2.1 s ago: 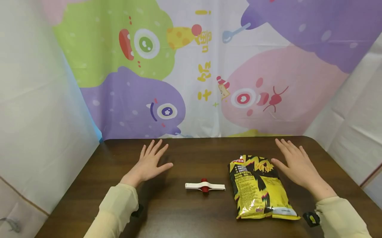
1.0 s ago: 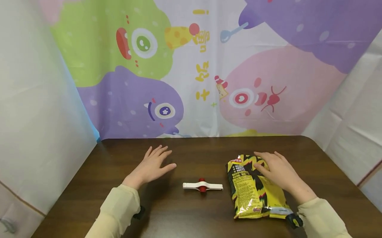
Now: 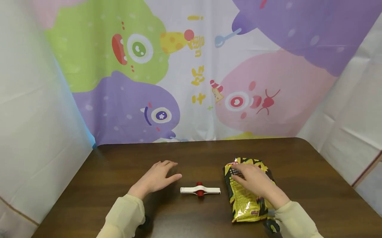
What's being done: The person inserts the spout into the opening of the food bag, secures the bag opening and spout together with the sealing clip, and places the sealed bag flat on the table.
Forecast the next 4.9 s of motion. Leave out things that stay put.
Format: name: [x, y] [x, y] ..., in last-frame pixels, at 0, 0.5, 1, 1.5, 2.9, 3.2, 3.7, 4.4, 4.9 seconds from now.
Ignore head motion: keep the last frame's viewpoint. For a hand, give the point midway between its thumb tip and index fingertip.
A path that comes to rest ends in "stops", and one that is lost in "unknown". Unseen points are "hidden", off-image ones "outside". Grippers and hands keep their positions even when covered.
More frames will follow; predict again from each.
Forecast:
red plastic spout: [200, 192] [200, 192] [200, 192] [200, 192] [200, 194] [201, 195] [201, 187] [199, 179] [197, 178]
left hand: [178, 167] [181, 171] [185, 175] [187, 178] [193, 189] [193, 190] [193, 188] [192, 181] [192, 179]
right hand: [228, 168] [220, 171] [215, 177] [210, 180] [211, 189] [211, 190] [210, 185] [207, 179] [205, 179]

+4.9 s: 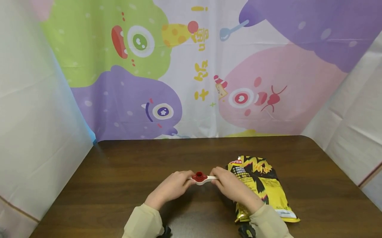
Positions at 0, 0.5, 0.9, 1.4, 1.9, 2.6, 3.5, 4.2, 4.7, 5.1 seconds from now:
red plastic spout: [199, 177] [199, 176] [199, 176] [199, 176] [199, 176] [195, 180] [194, 179] [191, 178] [193, 179] [193, 181]

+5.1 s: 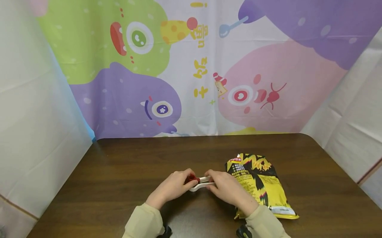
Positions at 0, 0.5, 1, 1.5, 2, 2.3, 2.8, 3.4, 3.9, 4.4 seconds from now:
white sealing clip: [198, 186] [197, 188] [196, 191] [196, 194] [196, 196] stops
right hand: [203, 178] [204, 181] [205, 186] [205, 188] [206, 191] [205, 193] [203, 190] [210, 179] [222, 170] [236, 161]

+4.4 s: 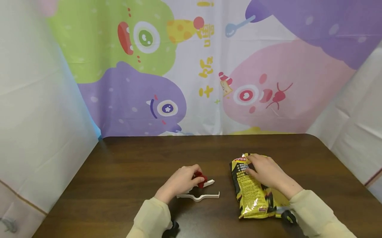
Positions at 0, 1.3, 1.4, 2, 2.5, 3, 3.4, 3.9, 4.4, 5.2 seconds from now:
red plastic spout: [201, 178] [205, 179] [205, 179] [206, 179] [208, 180] [208, 179] [209, 177] [208, 175] [208, 170] [212, 163]
yellow and black snack bag: [263, 186] [263, 187] [263, 186] [264, 187] [265, 189] [264, 189] [260, 192] [254, 196] [253, 196] [250, 196]
left hand: [200, 174] [205, 175] [205, 174] [205, 173] [207, 174] [207, 173] [207, 171] [207, 169] [207, 165] [210, 157]
right hand: [241, 160] [247, 154] [245, 154] [244, 153] [245, 154] [247, 154] [246, 155] [240, 158] [236, 158] [228, 156]

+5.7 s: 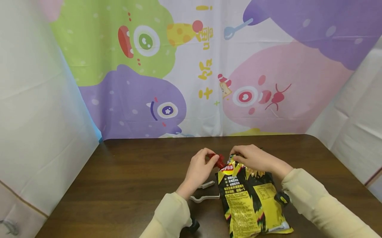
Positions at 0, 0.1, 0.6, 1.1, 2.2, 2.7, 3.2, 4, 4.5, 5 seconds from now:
red plastic spout: [217, 161] [219, 160] [222, 162] [222, 162] [220, 164] [220, 164] [220, 165] [221, 165] stops
left hand: [214, 154] [216, 154] [219, 158] [221, 160] [221, 163] [220, 163] [221, 163] [221, 163] [216, 163] [206, 165]
right hand: [227, 156] [227, 156] [227, 155] [227, 155] [228, 155] [222, 163] [223, 165] [226, 166] stops

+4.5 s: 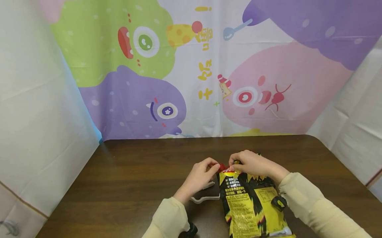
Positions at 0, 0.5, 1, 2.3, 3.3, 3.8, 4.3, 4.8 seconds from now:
white sealing clip: [201, 197] [201, 197] [201, 197] [200, 194] [193, 183] [194, 183] [196, 181] [202, 178]
left hand: [216, 163] [206, 166] [200, 174] [192, 190] [186, 185] [185, 186] [184, 179] [189, 177]

